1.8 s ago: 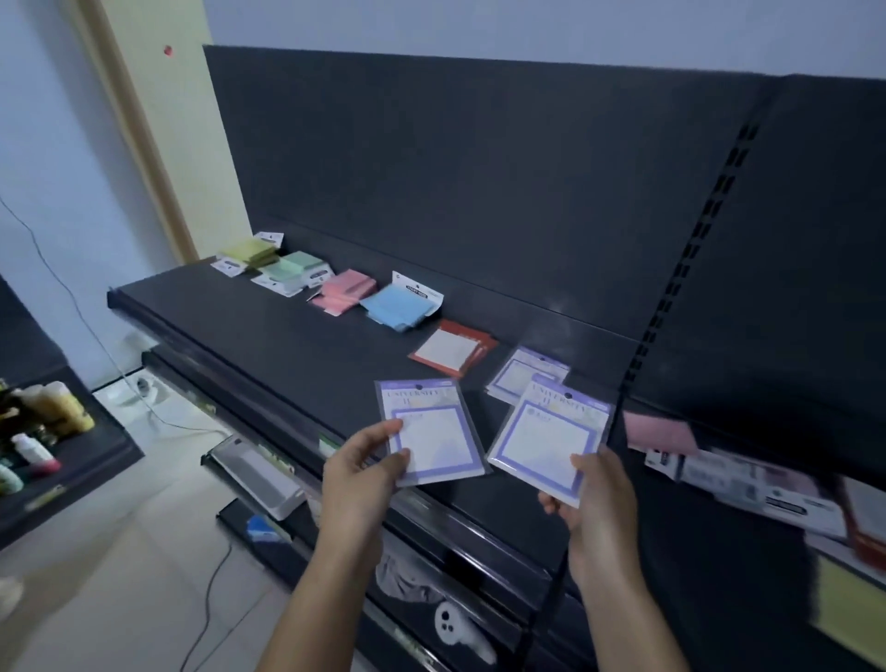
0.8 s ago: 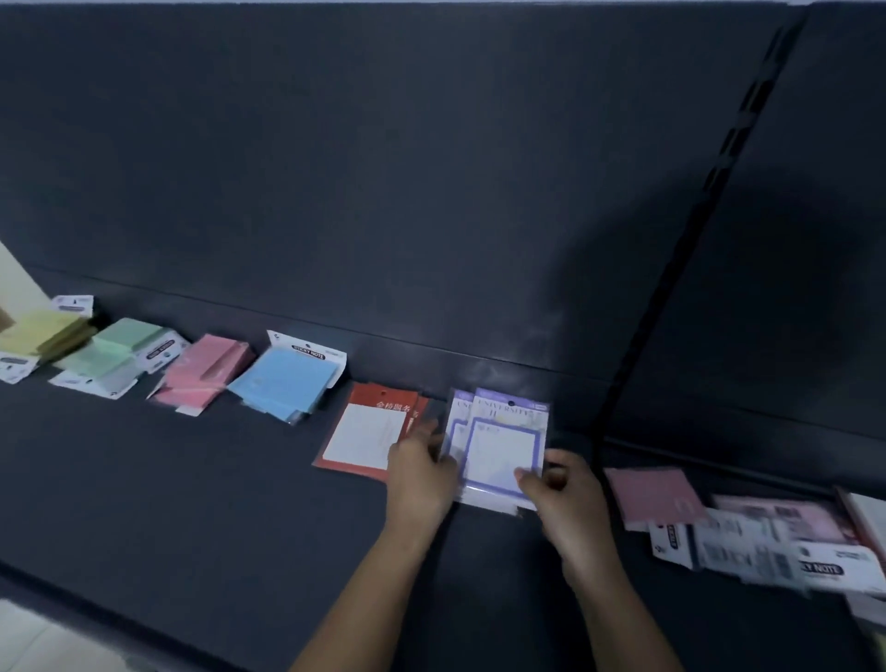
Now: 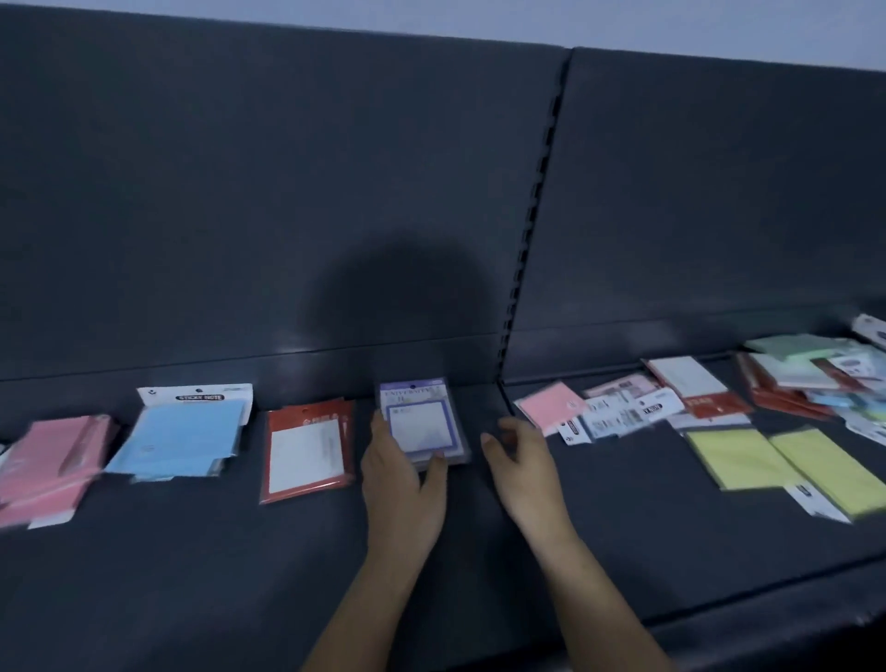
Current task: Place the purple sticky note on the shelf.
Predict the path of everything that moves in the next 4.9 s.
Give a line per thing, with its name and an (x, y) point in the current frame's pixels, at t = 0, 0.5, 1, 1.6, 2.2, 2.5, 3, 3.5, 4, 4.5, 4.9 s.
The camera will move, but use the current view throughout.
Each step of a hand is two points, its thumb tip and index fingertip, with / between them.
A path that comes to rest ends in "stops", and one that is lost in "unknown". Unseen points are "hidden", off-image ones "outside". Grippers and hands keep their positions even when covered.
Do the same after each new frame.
small pink sticky note pack: (550, 406) (550, 406) (560, 405) (540, 413) (550, 428) (483, 509) outside outside outside (45, 443) (28, 450)
large pink sticky note pack: (623, 387) (623, 387) (623, 387) (619, 402) (639, 358) (575, 437) (269, 621) (56, 639) (49, 450) (102, 454) (79, 454)
left hand: (435, 454)/(381, 409) (583, 457)/(559, 418) (583, 424)/(549, 395) (564, 404)/(554, 407) (566, 423)/(570, 420) (503, 513)/(511, 504) outside outside outside outside outside
right hand: (487, 433)/(497, 416) (697, 497)/(688, 474) (680, 435)/(665, 398) (644, 407)/(622, 369) (677, 358)/(671, 350) (627, 433)/(615, 425) (301, 610)/(251, 574) (49, 631)/(33, 630) (55, 429)/(22, 418) (89, 428)/(85, 413) (82, 429)/(72, 411)

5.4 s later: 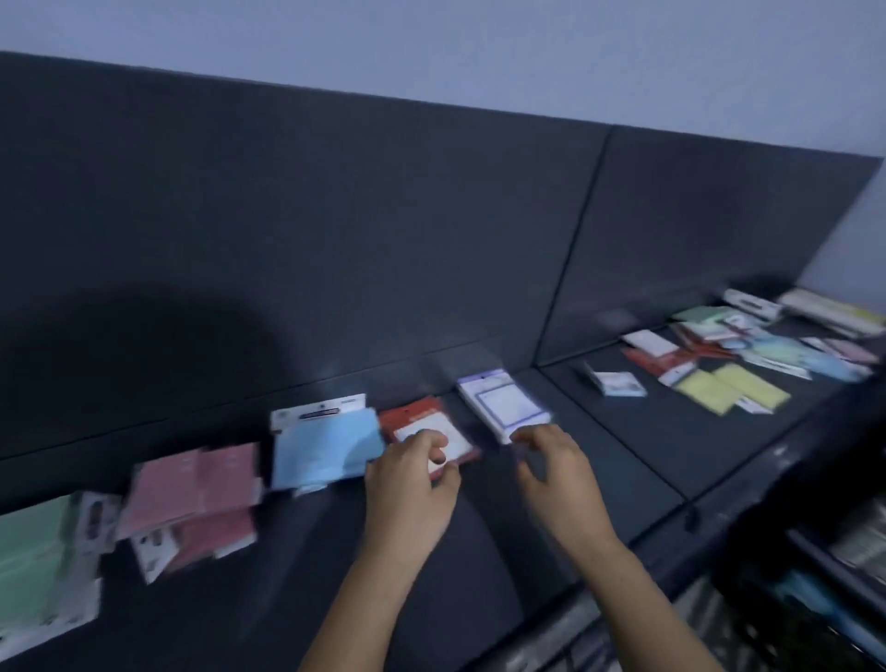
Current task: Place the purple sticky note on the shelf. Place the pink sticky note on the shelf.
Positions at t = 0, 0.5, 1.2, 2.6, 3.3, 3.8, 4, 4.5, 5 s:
red-bordered sticky note pack: (653, 346) (653, 346) (653, 346) (657, 348) (696, 333) (632, 422) (588, 423) (538, 404) (497, 365)
red-bordered sticky note pack: (642, 360) (642, 360) (642, 360) (648, 362) (635, 402) (621, 561) (590, 613) (483, 531) (433, 443)
left hand: (446, 459)/(448, 441) (856, 515)/(861, 498) (845, 416)/(844, 399) (680, 346)/(677, 341) (672, 373)/(658, 377) (698, 556)/(657, 543) (656, 615)/(653, 604) (539, 541)/(527, 525) (453, 449)/(439, 437)
right hand: (523, 461)/(508, 438) outside outside (693, 353)/(686, 339) (725, 319)/(726, 319) (687, 423)/(656, 419) (640, 420)/(616, 429) (572, 410)/(566, 398) (519, 362)/(516, 351)

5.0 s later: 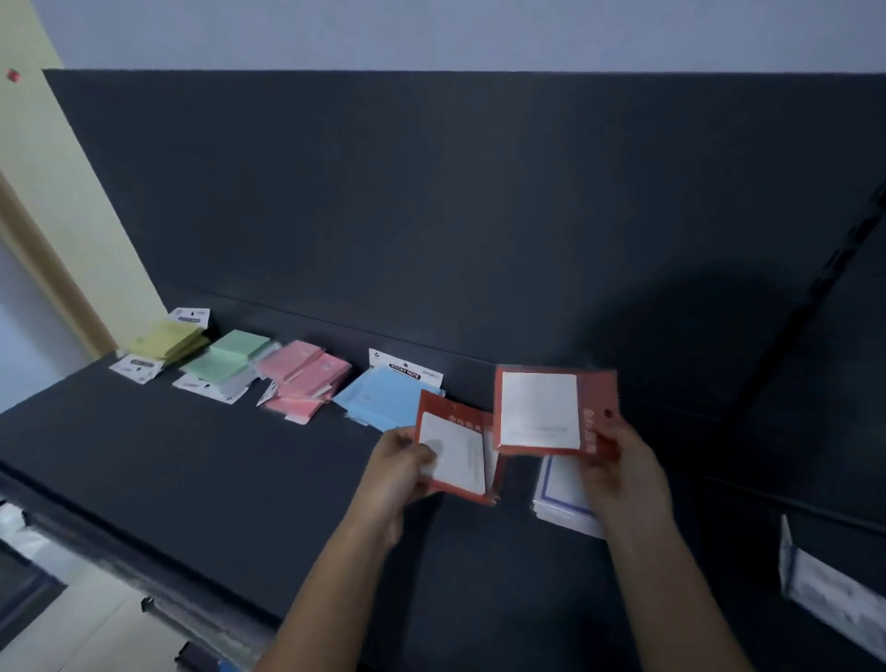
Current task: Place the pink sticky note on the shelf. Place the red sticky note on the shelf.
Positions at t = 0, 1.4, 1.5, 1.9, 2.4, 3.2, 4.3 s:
red-bordered sticky note pack: (556, 412) (465, 441) stops
left hand: (429, 451)/(432, 435) (694, 625)/(718, 612) outside outside outside outside outside
right hand: (588, 425)/(586, 409) (819, 671)/(826, 619) outside unknown

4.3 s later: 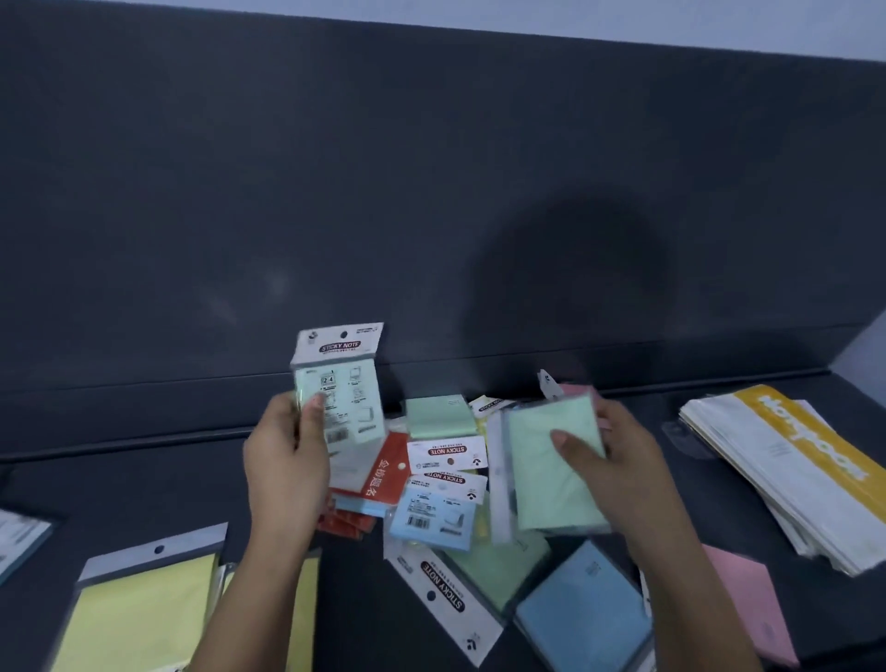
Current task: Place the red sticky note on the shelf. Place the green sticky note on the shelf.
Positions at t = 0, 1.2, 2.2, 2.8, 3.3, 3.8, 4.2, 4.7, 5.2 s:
small green sticky note pack: (339, 396) outside hidden hidden hidden outside outside outside hidden
large green sticky note pack: (550, 467) outside hidden hidden outside outside outside outside hidden
left hand: (313, 392)/(323, 401) outside unknown
right hand: (552, 427)/(563, 412) outside outside unknown

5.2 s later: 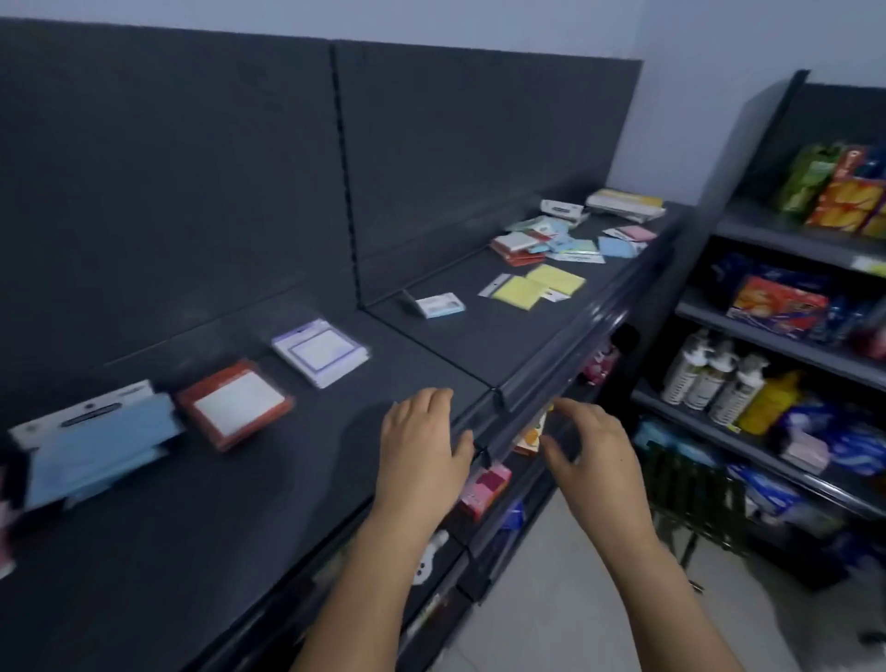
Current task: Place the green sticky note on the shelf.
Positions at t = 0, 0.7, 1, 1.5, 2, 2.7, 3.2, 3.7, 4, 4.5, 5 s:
red-bordered sticky note pack: (519, 241) (519, 241) (519, 241) (519, 241) (519, 241) (519, 241) (510, 248) (510, 234) (511, 244) (521, 253) (514, 327)
red-bordered sticky note pack: hidden hidden hidden hidden hidden hidden (530, 237) (531, 229) (564, 199) (553, 223) (532, 262)
left hand: (470, 415)/(451, 372) (595, 305)/(579, 282) (603, 262)/(591, 245) (590, 245)/(576, 233) (572, 246)/(558, 232) (555, 241)/(529, 223) (530, 242)/(520, 235) (520, 214)/(520, 217) (518, 224)/(518, 225) (526, 227)/(526, 225) (520, 286)/(527, 289)
right hand: (542, 439)/(550, 397) (652, 328)/(657, 310) (650, 281)/(654, 266) (628, 240)/(626, 232) (602, 239)/(595, 232) (572, 241)/(563, 222) (547, 239)/(523, 220) (539, 226)/(530, 230) (557, 182)/(558, 182) (543, 202)/(539, 204) (513, 234)/(520, 262)

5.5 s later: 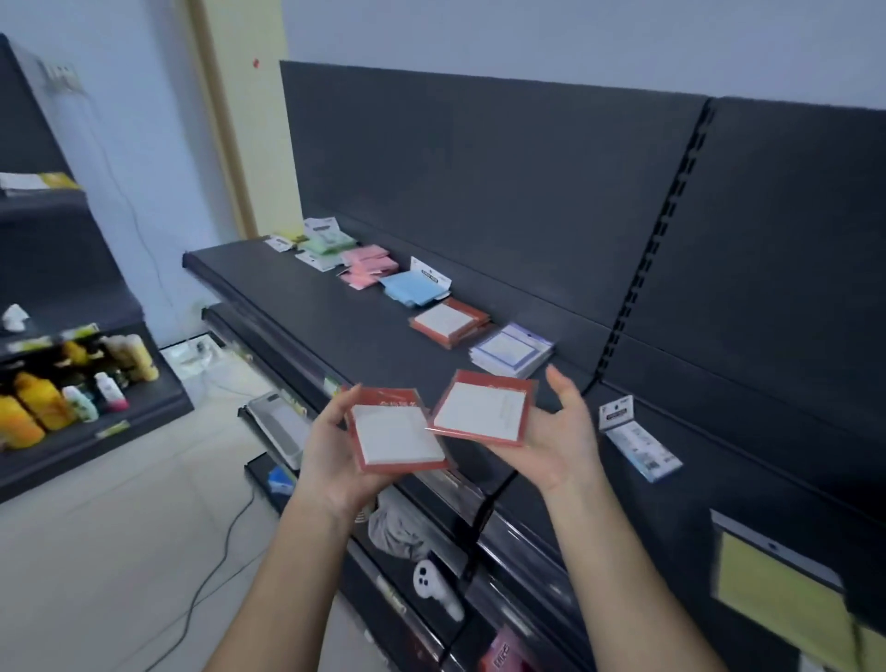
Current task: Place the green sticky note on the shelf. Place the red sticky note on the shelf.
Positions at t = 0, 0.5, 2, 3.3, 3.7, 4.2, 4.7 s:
red-bordered sticky note pack: (396, 431) (358, 342) (432, 302) hidden hidden hidden hidden
red-bordered sticky note pack: (482, 409) (456, 341) hidden hidden hidden hidden hidden
yellow sticky note pack with plain header: (778, 589) (778, 589) (778, 589) (789, 588) (798, 591) (729, 546) (594, 537)
yellow sticky note pack with printed header: (869, 651) (869, 651) (869, 651) outside outside outside (721, 561)
left hand: (377, 391)/(408, 392) (347, 341)/(355, 330) (455, 299)/(455, 280) (804, 621)/(754, 533) (800, 613)/(758, 509) (718, 527)/(721, 527) (568, 530)/(583, 527)
right hand: (536, 367)/(487, 371) (465, 345)/(466, 327) (450, 332)/(453, 319) outside outside outside (784, 602)/(769, 578)

